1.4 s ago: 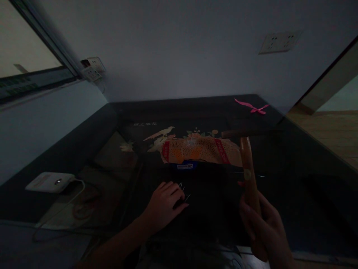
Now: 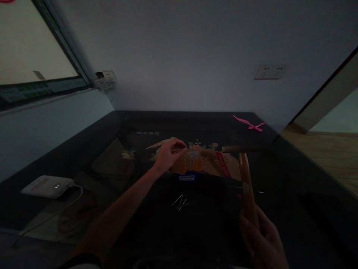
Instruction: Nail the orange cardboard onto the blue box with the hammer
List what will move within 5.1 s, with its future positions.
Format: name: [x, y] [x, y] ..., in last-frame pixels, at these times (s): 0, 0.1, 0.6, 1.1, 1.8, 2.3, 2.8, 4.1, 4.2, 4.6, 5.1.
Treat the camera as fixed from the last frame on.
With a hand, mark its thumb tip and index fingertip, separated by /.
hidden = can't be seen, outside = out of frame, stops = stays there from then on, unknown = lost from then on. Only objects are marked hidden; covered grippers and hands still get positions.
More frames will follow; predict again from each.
claw hammer with wooden handle: [247, 187] [246, 186] [243, 185] [229, 161] [211, 163] [212, 160] [208, 166] [212, 162] [208, 165] [208, 166] [211, 161]
small silver nail: [186, 148] [187, 149] [184, 156] stops
right hand: [239, 213]/[240, 201] [239, 213]/[241, 201] [236, 211]/[238, 200] [232, 198]/[229, 182] [222, 195]/[218, 178] [223, 195]/[217, 177] [220, 199]/[213, 182] [221, 195]/[216, 183] [221, 196]/[213, 182] stops

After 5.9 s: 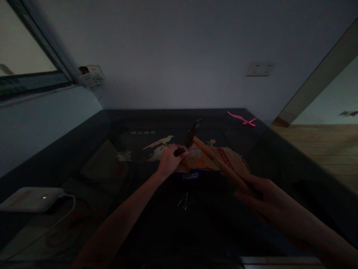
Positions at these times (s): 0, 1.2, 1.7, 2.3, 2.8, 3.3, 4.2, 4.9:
claw hammer with wooden handle: [217, 159] [215, 164] [216, 162] [215, 167] [239, 180] [254, 189] [250, 190] [251, 188]
small silver nail: [187, 155] [186, 159] [187, 158] [186, 159] [188, 159] [189, 163] [189, 163] hidden
left hand: [186, 154]/[186, 152] [185, 154]/[186, 150] [186, 154]/[186, 151] [185, 155]/[187, 151] [186, 154]/[187, 151] [179, 156]/[180, 152] [187, 201]/[187, 201] [187, 159]/[186, 160]
right hand: [232, 194]/[223, 179] [233, 194]/[221, 178] [232, 193]/[221, 177] [232, 197]/[221, 177] [245, 212]/[239, 195] [259, 223]/[254, 205] [251, 218]/[246, 202] [252, 218]/[247, 202]

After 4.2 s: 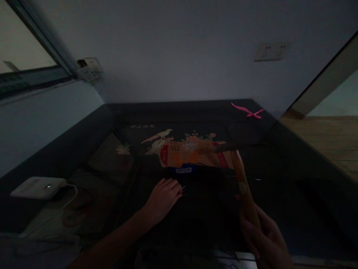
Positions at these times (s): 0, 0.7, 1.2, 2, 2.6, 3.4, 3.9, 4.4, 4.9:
claw hammer with wooden handle: [243, 187] [245, 185] [245, 183] [241, 180] [209, 156] [210, 152] [208, 157] [211, 155] [211, 154]
small silver nail: hidden [176, 155] [182, 144] [182, 150] stops
left hand: [179, 195]/[179, 195] [174, 154]/[174, 155] [181, 144]/[180, 143] [181, 148]/[181, 146] stops
right hand: [241, 216]/[239, 199] [241, 216]/[239, 199] [240, 215]/[239, 197] [239, 210]/[237, 194] [222, 189]/[216, 170] [223, 189]/[216, 170] [223, 190]/[217, 172] stops

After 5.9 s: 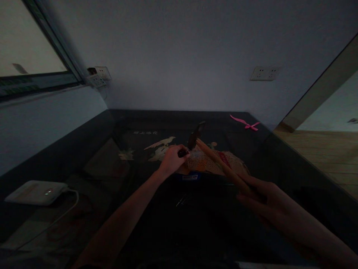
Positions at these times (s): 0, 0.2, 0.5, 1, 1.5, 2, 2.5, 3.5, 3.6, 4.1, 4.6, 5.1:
claw hammer with wooden handle: [220, 161] [218, 166] [219, 161] [218, 167] [221, 162] [221, 162] [217, 167] [218, 165] [218, 170] [243, 188] [252, 194] [248, 194]
left hand: [188, 156]/[189, 155] [188, 156]/[188, 155] [188, 156]/[188, 155] [188, 156]/[188, 155] [188, 155]/[188, 155] [188, 155]/[188, 155] [188, 156]/[189, 154] [188, 156]/[188, 155] [188, 156]/[188, 154] [188, 156]/[190, 152] [182, 187]/[187, 186] [180, 202]/[181, 201]
right hand: [235, 195]/[226, 182] [233, 197]/[224, 184] [233, 196]/[224, 181] [234, 198]/[224, 185] [236, 195]/[227, 183] [235, 197]/[225, 182] [234, 199]/[223, 186] [234, 198]/[223, 181] [234, 201]/[224, 182] [248, 224]/[241, 206] [252, 225]/[247, 209] [249, 227]/[246, 211]

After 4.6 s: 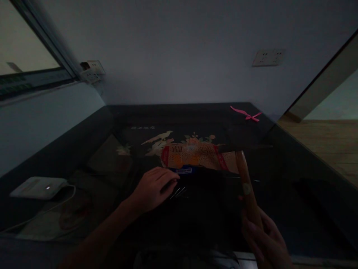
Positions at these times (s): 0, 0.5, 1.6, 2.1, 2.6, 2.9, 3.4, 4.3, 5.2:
claw hammer with wooden handle: [246, 187] [242, 187] [243, 186] [240, 186] [239, 186] [239, 180] [217, 159] [215, 153] [214, 160]
small silver nail: hidden hidden [176, 147] [186, 141] [188, 147] [187, 149] [186, 151] stops
left hand: [173, 181]/[178, 179] [174, 195]/[175, 194] [173, 145]/[171, 144] [185, 143]/[187, 138] [187, 147]/[188, 142] [186, 148]/[187, 146] stops
right hand: [243, 217]/[240, 201] [240, 219]/[240, 203] [242, 218]/[241, 203] [240, 217]/[242, 204] [238, 215]/[240, 203] [241, 209]/[239, 194] [233, 192]/[229, 173] [229, 190]/[224, 171] [228, 192]/[220, 176]

